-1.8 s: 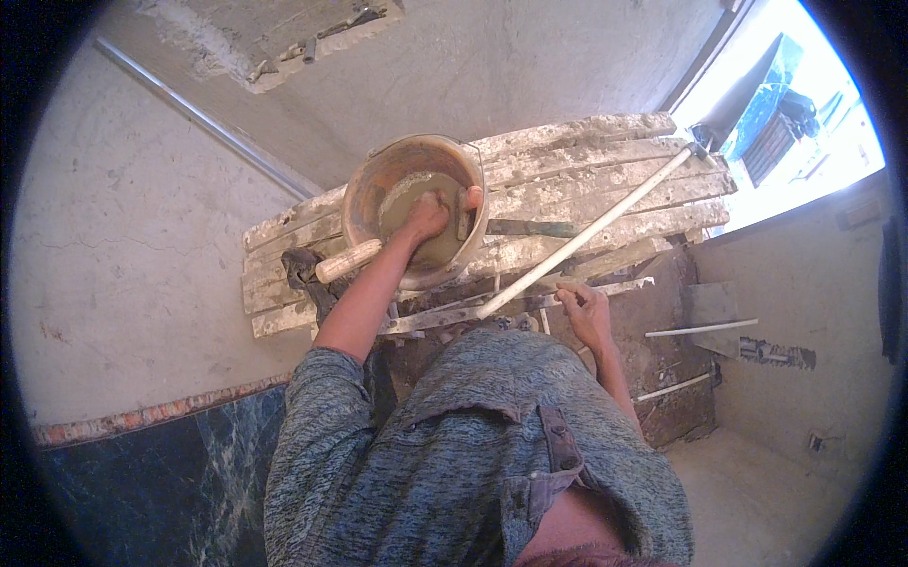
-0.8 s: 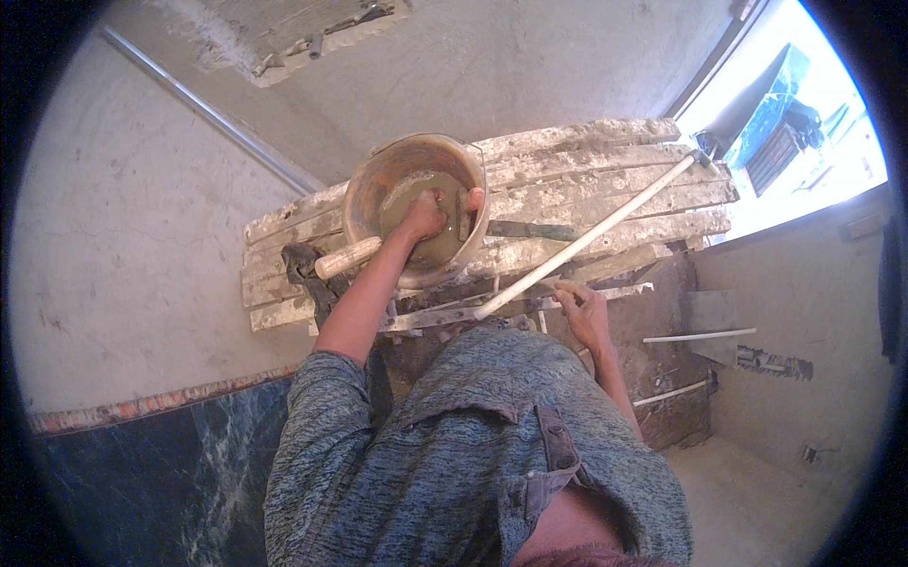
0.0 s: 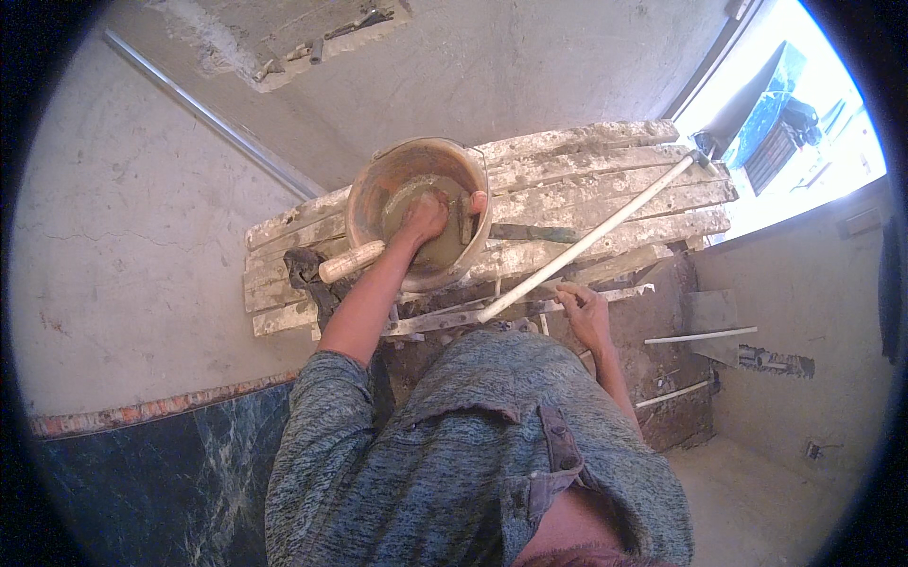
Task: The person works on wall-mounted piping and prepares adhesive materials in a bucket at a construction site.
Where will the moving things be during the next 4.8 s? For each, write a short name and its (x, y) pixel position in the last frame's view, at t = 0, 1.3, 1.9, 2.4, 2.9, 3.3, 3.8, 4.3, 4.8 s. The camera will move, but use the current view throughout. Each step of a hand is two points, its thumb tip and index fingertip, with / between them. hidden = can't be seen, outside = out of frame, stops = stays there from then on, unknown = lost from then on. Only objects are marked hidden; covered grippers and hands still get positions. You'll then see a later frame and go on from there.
left hand: (445, 193)/(438, 200) (443, 195)/(444, 194) (447, 213)/(447, 202) (445, 198)/(443, 197) (448, 210)/(448, 205) (449, 214)/(443, 206) (448, 205)/(445, 196) (449, 210)/(441, 204) (445, 202)/(445, 202)

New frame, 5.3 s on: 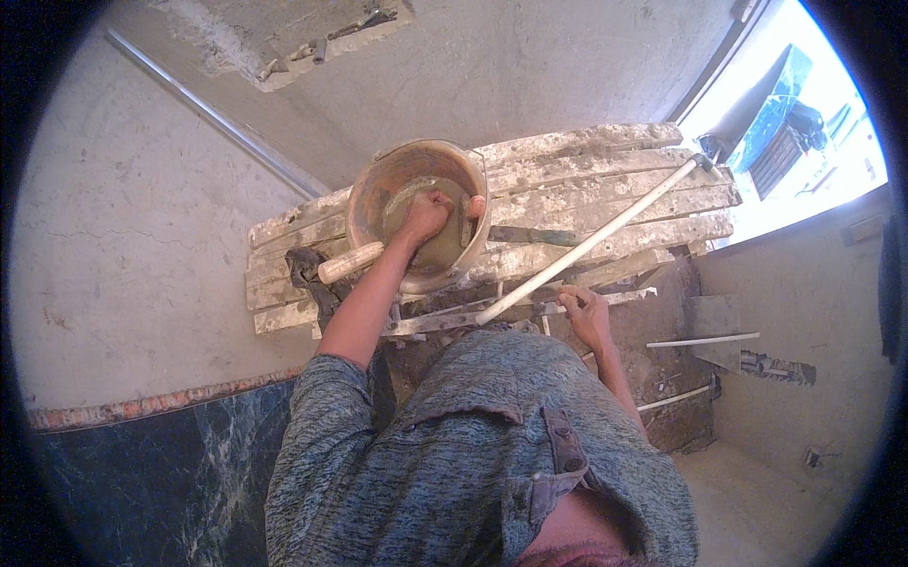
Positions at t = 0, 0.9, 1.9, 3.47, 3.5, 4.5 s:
left hand: (448, 205)/(448, 203) (449, 205)/(449, 203) (445, 196)/(450, 191) (633, 406)/(631, 393) (633, 415)/(631, 401) (633, 454)/(639, 442)
right hand: (566, 298)/(563, 293) (569, 299)/(567, 293) (567, 304)/(565, 299) (622, 406)/(636, 399) (622, 412)/(635, 406) (550, 563)/(549, 562)

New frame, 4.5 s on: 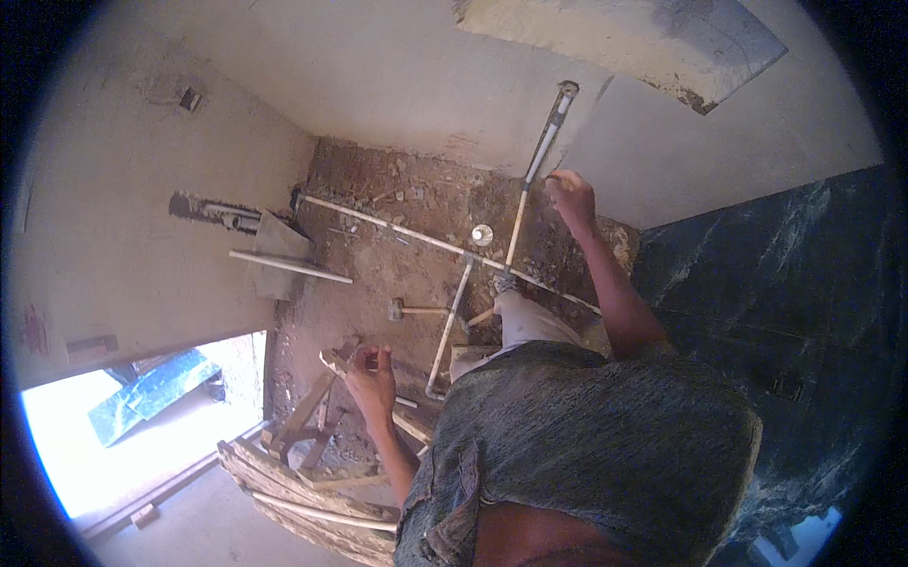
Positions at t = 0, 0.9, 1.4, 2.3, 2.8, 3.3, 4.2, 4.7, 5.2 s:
short white pipe with grey elbow fitting: (565, 98) (562, 99) (570, 101) (564, 100) (565, 98) (553, 106) (458, 118) (413, 127) (411, 130)
long white pipe with grey coupling: (543, 147) (538, 140) (538, 140) (531, 142) (535, 139) (529, 142) (442, 161) (384, 179) (387, 177)
left hand: (384, 348)/(374, 352) (358, 233)/(350, 234) (317, 199)/(313, 201) (345, 199)/(338, 199) (360, 193)/(354, 194) (382, 172)/(377, 170) (480, 117)/(470, 137) (439, 118)/(434, 142) (431, 115)/(436, 142)
right hand: (549, 182)/(551, 177) (561, 104)/(555, 110) (570, 102)/(565, 105) (563, 105)/(558, 112) (568, 102)/(564, 106) (552, 115)/(546, 121) (469, 148)/(467, 155) (426, 160)/(439, 160) (424, 153)/(428, 168)

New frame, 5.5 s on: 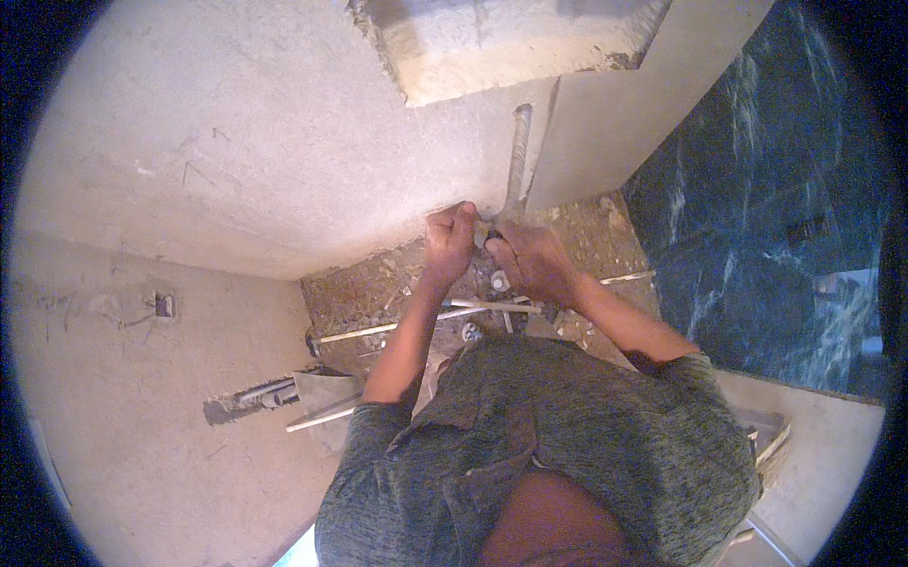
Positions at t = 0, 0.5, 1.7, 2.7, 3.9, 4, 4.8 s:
short white pipe with grey elbow fitting: (482, 231) (465, 230) (433, 223) (476, 156) (438, 76) (428, 80) (431, 309)
long white pipe with grey coupling: (475, 264) (464, 267) hidden (504, 263) (531, 200) (518, 176) (526, 168)
left hand: (467, 205)/(474, 229) (454, 203)/(463, 224) (467, 220)/(444, 223) (483, 129)/(479, 159) (457, 45)/(455, 76) (446, 47)/(444, 81) (409, 285)/(426, 300)
right hand: (493, 249)/(500, 241) (475, 250)/(480, 237) (414, 241)/(420, 224) (455, 235)/(456, 221) (488, 171)/(500, 174) (498, 161)/(511, 165) (521, 140)/(530, 147)

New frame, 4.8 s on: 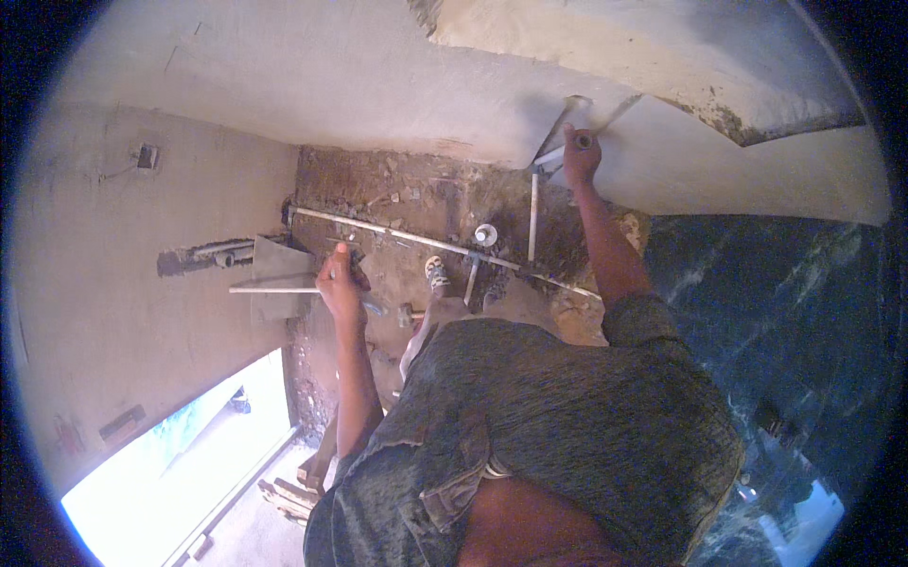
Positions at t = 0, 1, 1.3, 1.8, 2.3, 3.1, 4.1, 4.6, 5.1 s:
short white pipe with grey elbow fitting: (355, 276) (340, 327) (322, 331) (279, 375) (276, 421) (237, 457) (227, 485) (177, 463) (159, 441)
long white pipe with grey coupling: (556, 156) (540, 148) (540, 148) (540, 148) hidden hidden hidden hidden hidden
left hand: (342, 244)/(355, 263) (328, 303)/(343, 318) (309, 314)/(323, 324) (260, 358)/(274, 364) (257, 416)/(265, 413) (231, 463)/(235, 459) (225, 490)/(227, 488) (172, 457)/(175, 457) (152, 435)/(155, 434)
right hand: (566, 125)/(573, 137) (553, 158)/(571, 151) (515, 239)/(521, 229) (385, 256)/(389, 245) (311, 278)/(311, 270) (239, 392)/(241, 387) (225, 381)/(226, 376) (205, 374)/(208, 370) (195, 363)/(199, 358)

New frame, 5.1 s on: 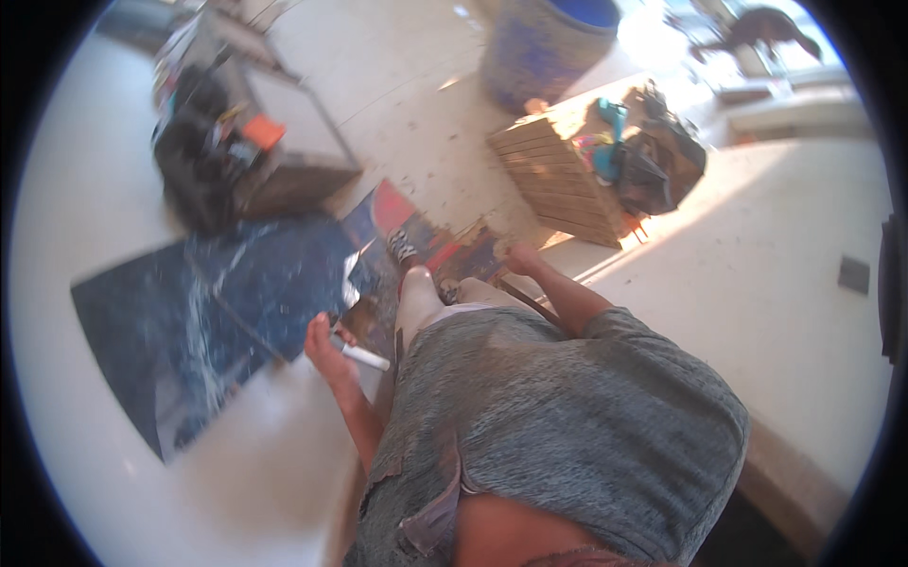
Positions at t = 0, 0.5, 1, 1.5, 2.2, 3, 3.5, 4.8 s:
short white pipe with grey elbow fitting: (355, 350) (296, 198) (377, 90) (350, 83) (266, 159) (282, 120) (274, 93) hidden
black plastic bag: hidden hidden hidden hidden (204, 82) (204, 82) (199, 84) (178, 65)
black backpack: (196, 153) (196, 153) (196, 153) (196, 153) (196, 153) (196, 153) (196, 153) (176, 141)
white paper sheet: hidden hidden hidden hidden (171, 113) (171, 113) (171, 113) (141, 125)
teal plastic tool: hidden hidden hidden hidden (171, 123) (171, 123) (171, 123) (166, 104)
left hand: (319, 315)/(329, 316) (277, 152)/(284, 163) (369, 46)/(373, 59) (325, 47)/(334, 56) (225, 157)/(239, 161) (247, 147)/(262, 141) (249, 106)/(259, 108) (152, 153)/(154, 163)
right hand: (505, 259)/(508, 256) (480, 201)/(483, 201) (513, 145)/(514, 148) (488, 84)/(490, 84) (345, 49)/(347, 49) (220, 77)/(208, 78) (202, 73)/(200, 78) (180, 57)/(178, 58)

